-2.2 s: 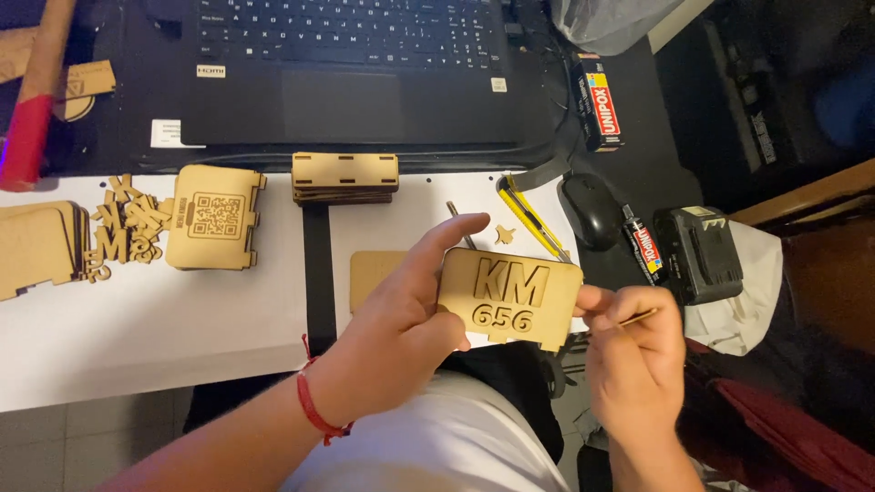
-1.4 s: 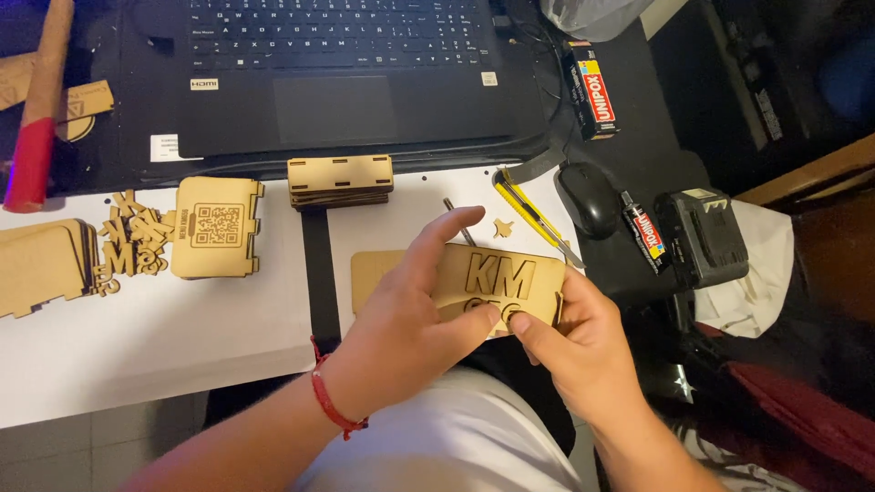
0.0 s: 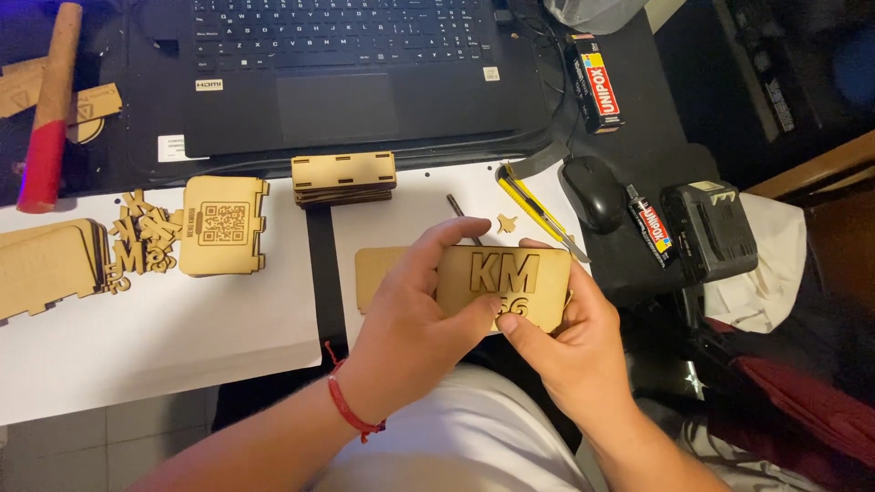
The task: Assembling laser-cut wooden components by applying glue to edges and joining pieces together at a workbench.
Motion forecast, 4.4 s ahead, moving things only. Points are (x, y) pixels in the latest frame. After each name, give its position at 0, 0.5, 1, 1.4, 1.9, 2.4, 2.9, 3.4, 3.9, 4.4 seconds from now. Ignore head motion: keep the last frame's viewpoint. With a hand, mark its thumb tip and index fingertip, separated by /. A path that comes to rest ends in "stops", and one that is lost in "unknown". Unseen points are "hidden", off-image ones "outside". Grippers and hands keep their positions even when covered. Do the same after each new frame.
wooden KM 656 plaque: (503, 287) (502, 287) (500, 287) (499, 287) (517, 270) (617, 192) (688, 205) (657, 212) (647, 214) (651, 238)
left hand: (491, 300)/(489, 231) (487, 299)/(486, 235) (484, 299)/(486, 237) (483, 295)/(485, 236) (473, 319)/(487, 191) (545, 249)/(595, 102) (626, 254)/(703, 89) (655, 203)/(685, 104) (643, 215)/(675, 126) (676, 345)/(650, 263)
right hand: (502, 317)/(522, 249) (500, 316)/(519, 251) (498, 315)/(513, 258) (499, 315)/(509, 263) (563, 291)/(543, 282) (667, 277)/(735, 171) (682, 294)/(813, 167) (642, 299)/(773, 200) (647, 309)/(783, 201) (652, 338)/(803, 224)

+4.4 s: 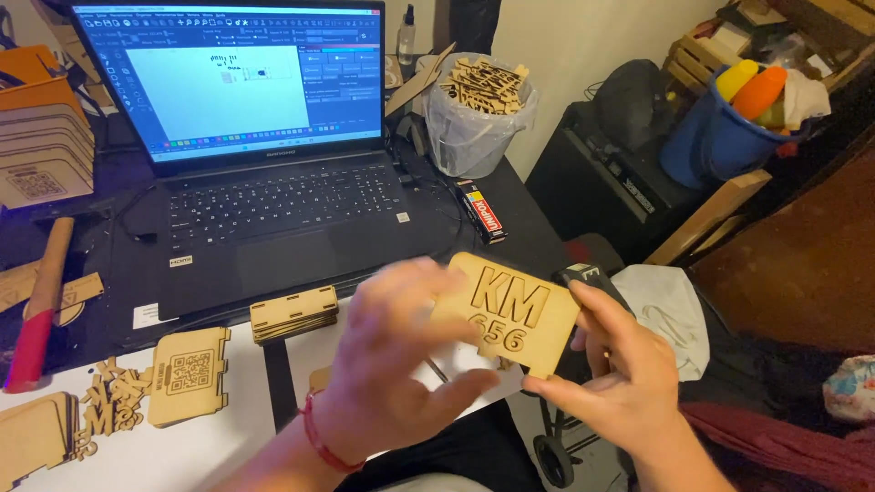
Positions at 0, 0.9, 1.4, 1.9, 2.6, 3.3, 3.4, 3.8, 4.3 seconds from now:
wooden KM 656 plaque: (506, 313) (474, 293) (475, 297) (471, 299) (471, 302) (478, 302) (481, 304) (482, 306) (479, 319)
thin wooden stick: hidden (523, 343) (500, 338) (498, 334) (500, 334) (545, 361) (549, 357) (549, 346) hidden
left hand: (488, 367)/(462, 323) (432, 301)/(474, 291) (430, 314)/(457, 346) (426, 317)/(453, 358) (426, 316)/(454, 360) (437, 324)/(448, 354) (442, 327)/(451, 356) (446, 330)/(460, 347) (433, 317)/(474, 310)
right hand: (529, 384)/(581, 286) (592, 400)/(547, 354) (552, 404)/(518, 355) (551, 393)/(515, 347) (563, 381)/(520, 346) (533, 357)/(524, 349) (537, 352)/(526, 346) (545, 349)/(537, 338) (645, 341)/(639, 325)

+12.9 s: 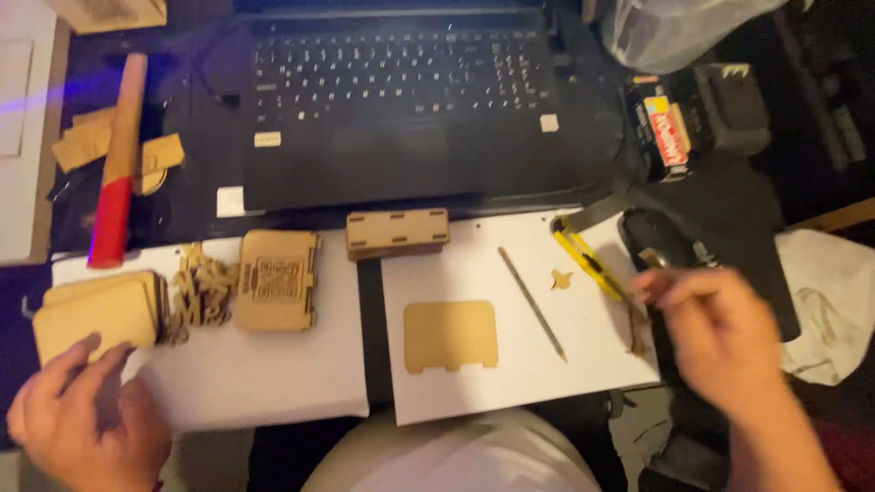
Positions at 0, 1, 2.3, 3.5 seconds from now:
thin wooden stick: (656, 265) (582, 309) stops
Unipox glue tube: hidden hidden (748, 316) (673, 457)
left hand: (124, 377)/(121, 349) (179, 366)/(172, 327) (216, 328)/(208, 290) (568, 472)/(589, 433)
right hand: (676, 290)/(670, 301) (588, 299)/(582, 299) outside (632, 446)/(606, 434)

